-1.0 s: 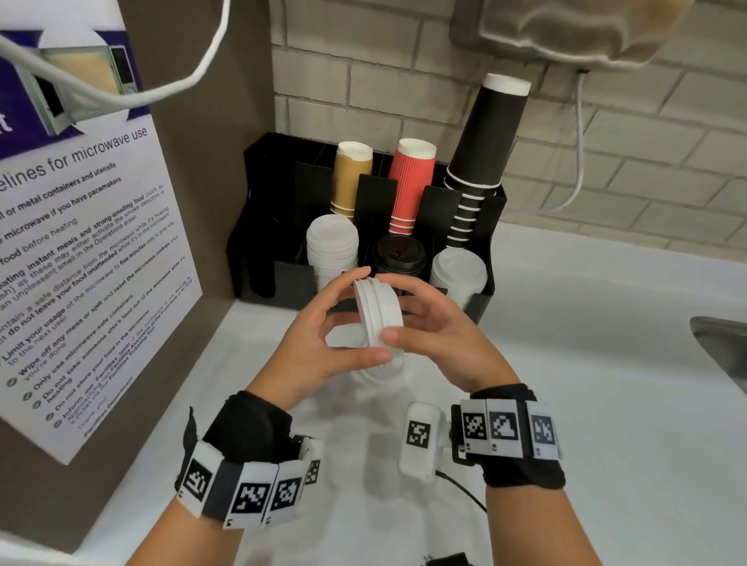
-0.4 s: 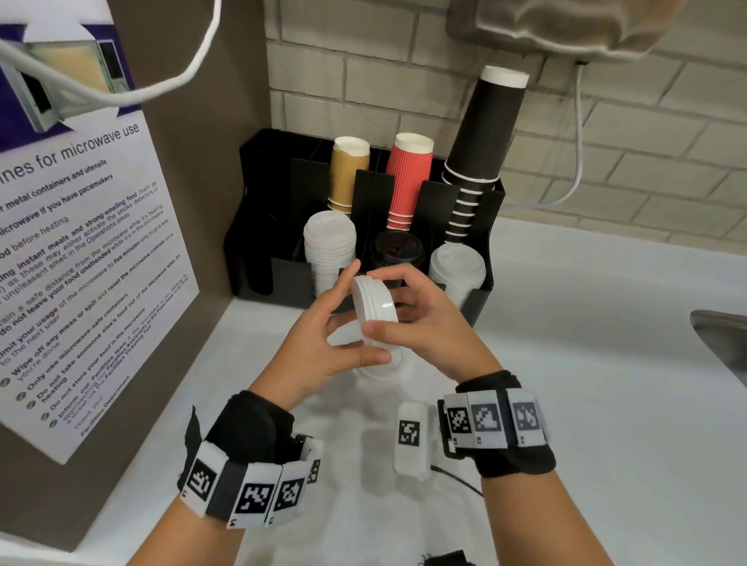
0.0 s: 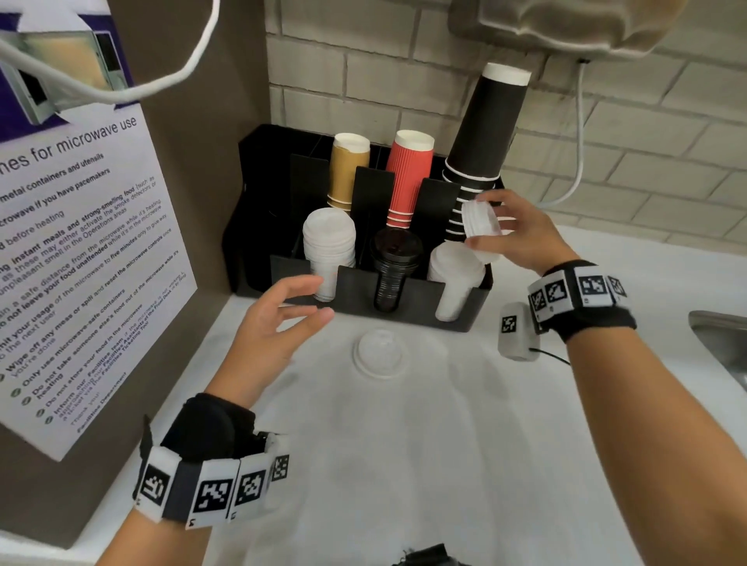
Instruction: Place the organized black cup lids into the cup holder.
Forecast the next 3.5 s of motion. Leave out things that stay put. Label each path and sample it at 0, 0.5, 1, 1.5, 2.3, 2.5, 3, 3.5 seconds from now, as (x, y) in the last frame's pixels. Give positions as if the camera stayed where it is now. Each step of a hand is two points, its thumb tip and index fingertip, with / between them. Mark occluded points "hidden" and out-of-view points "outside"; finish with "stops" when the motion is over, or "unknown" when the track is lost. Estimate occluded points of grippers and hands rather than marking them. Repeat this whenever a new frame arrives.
short stack of white cup lids: (479, 222) (449, 254) (446, 258) (456, 256) (456, 256) (456, 256) hidden hidden
white cup lid: (381, 354) (381, 354) (381, 354) (381, 354) (369, 360) (383, 317) (460, 247) (448, 260)
left hand: (338, 312)/(326, 280) (335, 311)/(330, 285) (337, 311)/(332, 283) (332, 309)/(333, 285) (305, 309)/(309, 286) (294, 305)/(298, 283) (297, 306)/(298, 285) (301, 304)/(305, 287)
right hand: (465, 240)/(476, 200) (439, 273)/(440, 234) (437, 267)/(447, 235) (419, 277)/(445, 247) (367, 386)/(355, 343) (380, 343)/(369, 299) (446, 256)/(447, 221) (443, 269)/(440, 232)

